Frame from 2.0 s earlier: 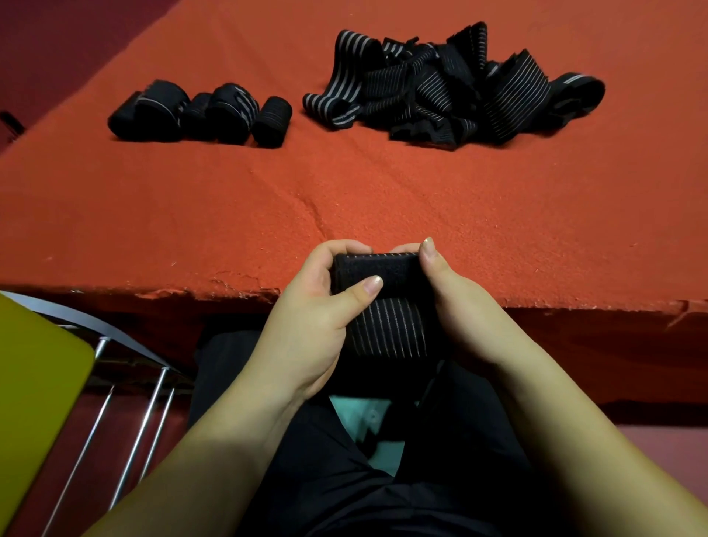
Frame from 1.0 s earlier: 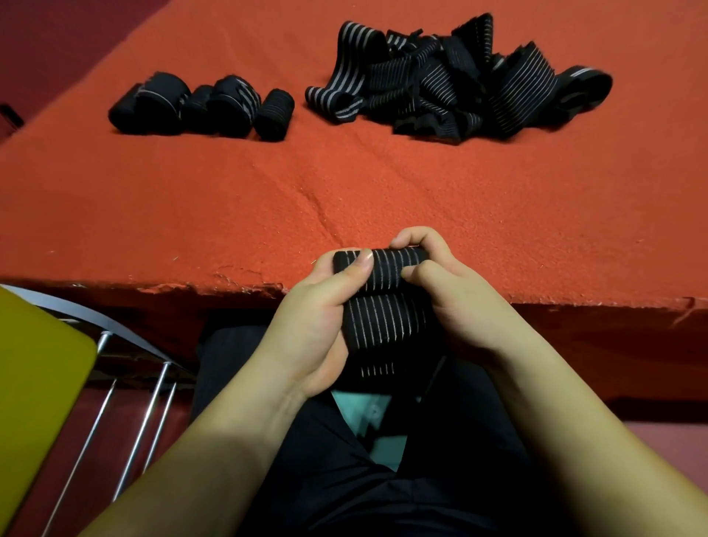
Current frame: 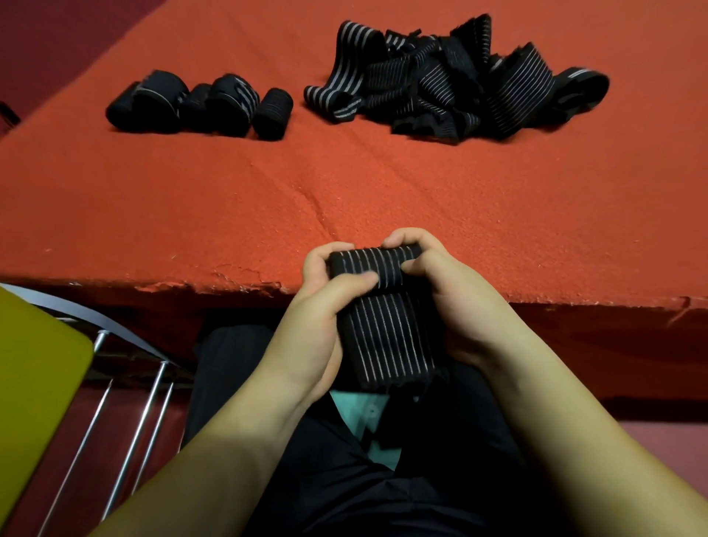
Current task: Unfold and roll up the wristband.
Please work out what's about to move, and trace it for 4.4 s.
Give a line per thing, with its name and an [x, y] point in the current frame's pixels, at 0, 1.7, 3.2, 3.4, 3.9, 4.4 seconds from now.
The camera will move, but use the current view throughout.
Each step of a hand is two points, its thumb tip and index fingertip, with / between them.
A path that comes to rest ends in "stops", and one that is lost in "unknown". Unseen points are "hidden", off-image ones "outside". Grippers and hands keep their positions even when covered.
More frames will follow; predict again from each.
black pinstriped wristband: [378, 301] [285, 203] [107, 131] stops
left hand: [376, 276]/[368, 247] [280, 204]/[266, 189] [100, 146]/[96, 145] [111, 149]/[109, 147] [367, 122]/[374, 125] [507, 92]/[496, 74]
right hand: [397, 270]/[381, 251] [311, 213]/[309, 205] [140, 137]/[128, 136] [193, 146]/[168, 137] [422, 144]/[408, 136] [530, 91]/[545, 97]

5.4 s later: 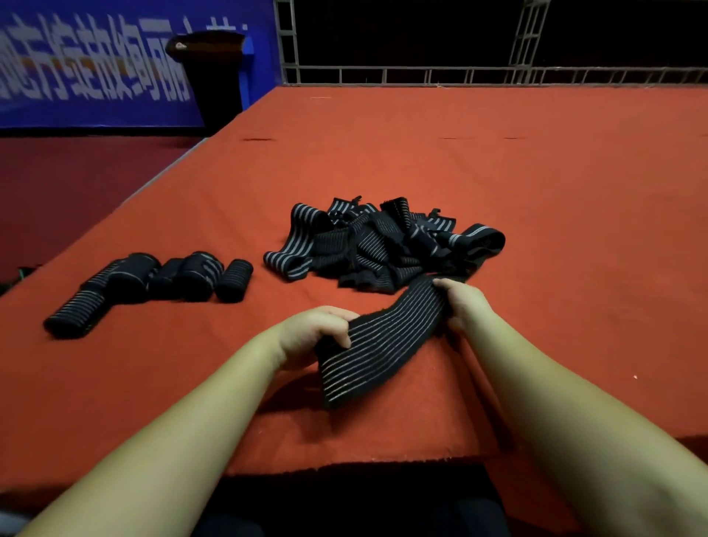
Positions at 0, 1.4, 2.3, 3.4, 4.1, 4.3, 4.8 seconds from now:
black pinstriped wristband: [382, 341] [352, 378] [351, 385] stops
black pinstriped wristband with velcro patch: [333, 246] [333, 246] [333, 246] [323, 224] [332, 293] [343, 300] [342, 330]
left hand: [346, 349]/[370, 346] [233, 362]/[220, 357] [333, 269]/[334, 261] [300, 205]/[304, 204] [239, 262]/[240, 257] [228, 289]/[232, 281] [201, 346]/[216, 324]
right hand: [429, 286]/[427, 286] [488, 368]/[486, 363] [388, 273]/[385, 275] [346, 231]/[346, 235] [427, 280]/[412, 267] [460, 301]/[445, 283] [484, 321]/[468, 312]

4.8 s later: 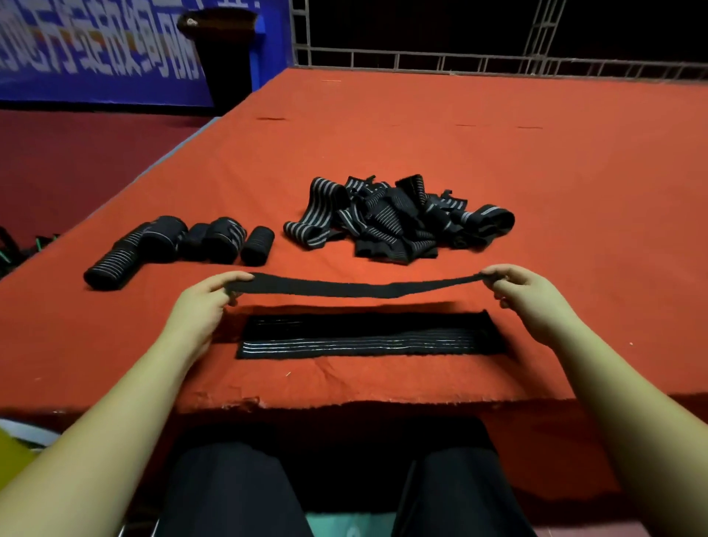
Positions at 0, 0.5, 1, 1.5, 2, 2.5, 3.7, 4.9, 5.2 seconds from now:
black pinstriped wristband: [371, 337] [371, 337] [371, 337] [364, 341] [363, 339] [382, 330] [381, 299] [363, 379] [361, 377]
black pinstriped wristband with velcro patch: [363, 288] [365, 321] [362, 328] [364, 330] [363, 331] [382, 324] [381, 293] [363, 374] [361, 374]
left hand: [234, 297]/[249, 277] [250, 326]/[262, 314] [243, 328]/[259, 320] [235, 336]/[259, 324] [221, 344]/[257, 334] [379, 273]/[375, 247] [369, 176]/[370, 172] [352, 329]/[358, 324] [343, 332]/[346, 323]
right hand: [494, 285]/[480, 276] [483, 312]/[482, 319] [486, 327]/[490, 310] [486, 332]/[487, 316] [484, 330]/[495, 324] [454, 271]/[444, 257] [411, 179]/[406, 172] [379, 332]/[370, 331] [370, 330]/[361, 312]

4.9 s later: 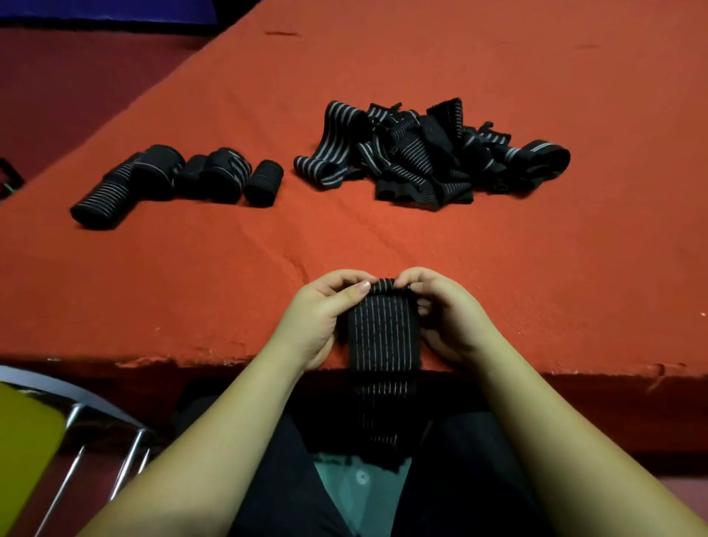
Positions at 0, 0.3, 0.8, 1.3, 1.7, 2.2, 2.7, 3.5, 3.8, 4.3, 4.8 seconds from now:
black pinstriped wristband: [383, 343] [380, 340] [382, 337] [382, 334] [379, 332] [383, 324] [382, 322] [384, 318] [380, 326] [380, 325] [376, 319]
black pinstriped wristband with velcro patch: [383, 338] [380, 337] [382, 333] [382, 331] [379, 329] [383, 322] [382, 320] [384, 316] [380, 324] [380, 323] [376, 317]
left hand: [371, 286]/[379, 280] [361, 288]/[364, 278] [363, 288]/[371, 275] [369, 291]/[371, 288] [363, 286]/[371, 282] [363, 296]/[371, 276] [368, 286]/[366, 273] [371, 286]/[378, 266] [364, 272]/[375, 279] [364, 277]/[370, 276] [361, 288]/[367, 270]
right hand: [404, 290]/[394, 289] [392, 287]/[383, 265] [398, 290]/[383, 273] [405, 280]/[395, 290] [397, 283]/[385, 276] [396, 290]/[388, 273] [400, 281]/[386, 273] [399, 282]/[385, 261] [397, 281]/[388, 285] [394, 281]/[373, 266] [388, 289]/[375, 264]

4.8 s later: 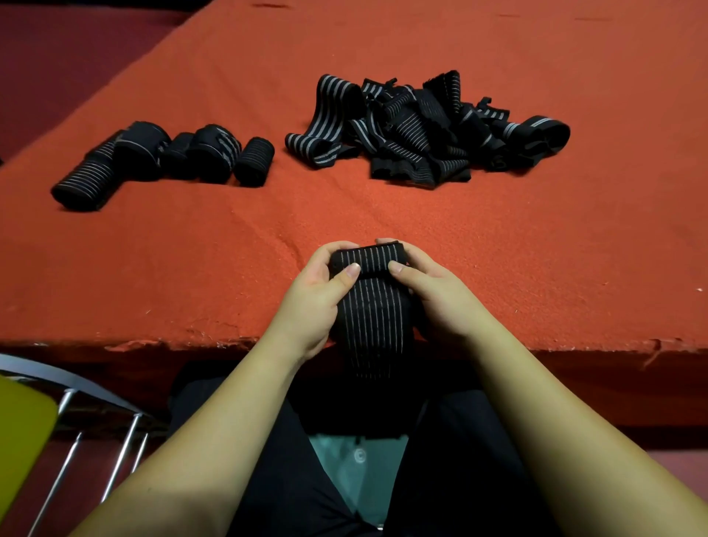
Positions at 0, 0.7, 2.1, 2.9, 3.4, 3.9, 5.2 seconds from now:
black pinstriped wristband: [373, 299] [374, 305] [374, 303] [380, 295] [382, 293] [378, 291] [365, 281]
black pinstriped wristband with velcro patch: [373, 297] [374, 303] [374, 301] [380, 293] [382, 291] [378, 289] [365, 278]
left hand: [357, 267]/[363, 249] [359, 257]/[358, 251] [359, 262]/[357, 244] [367, 275]/[368, 242] [364, 279]/[366, 245] [350, 249]/[360, 249] [351, 288]/[353, 267]
right hand: [385, 268]/[370, 243] [388, 262]/[374, 262] [386, 268]/[375, 246] [390, 264]/[382, 226] [393, 243]/[377, 234] [390, 261]/[382, 245] [385, 250]/[370, 255]

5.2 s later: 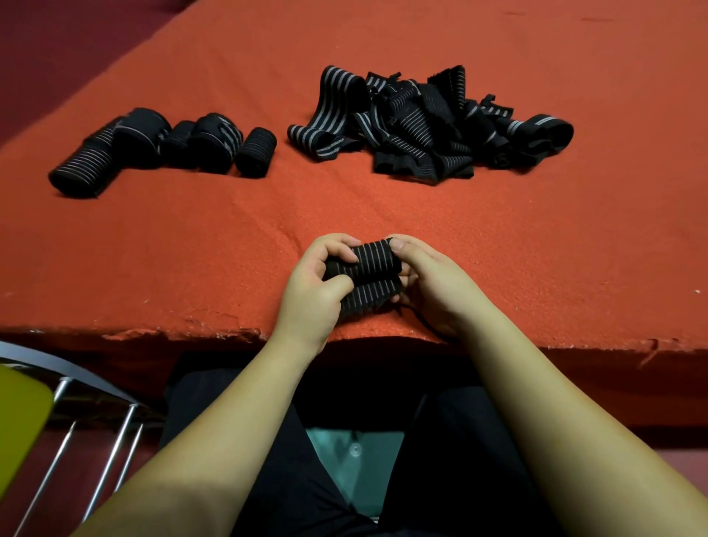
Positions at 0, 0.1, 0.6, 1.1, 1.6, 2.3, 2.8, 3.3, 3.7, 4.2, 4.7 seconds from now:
black pinstriped wristband: [366, 273] [365, 274] [357, 252] [198, 194] [121, 167] [110, 167] [115, 169] [115, 169] [115, 169] [115, 169] hidden
black pinstriped wristband with velcro patch: [366, 271] [365, 272] [357, 252] [198, 194] [121, 167] [110, 167] [115, 169] [115, 169] [115, 169] [115, 169] hidden
black wristband with wide grey stripes: [329, 113] [329, 113] [329, 113] [329, 113] [329, 113] [329, 113] [329, 113] [329, 105] [329, 102] [328, 69] outside
left hand: [352, 281]/[355, 260] [354, 260]/[353, 247] [350, 250]/[348, 236] [208, 205]/[183, 181] [116, 177]/[96, 176] [96, 192]/[83, 182] [278, 154]/[286, 152] [341, 155]/[335, 134] [334, 141]/[332, 133] [296, 18]/[306, 27] outside
right hand: [387, 243]/[371, 248] [386, 250]/[373, 248] [383, 251]/[371, 214] [212, 187]/[208, 189] [124, 161]/[126, 165] [115, 162]/[121, 170] [316, 162]/[309, 168] [354, 148]/[348, 135] [352, 125]/[345, 131] [339, 63]/[347, 48] [304, 42]/outside

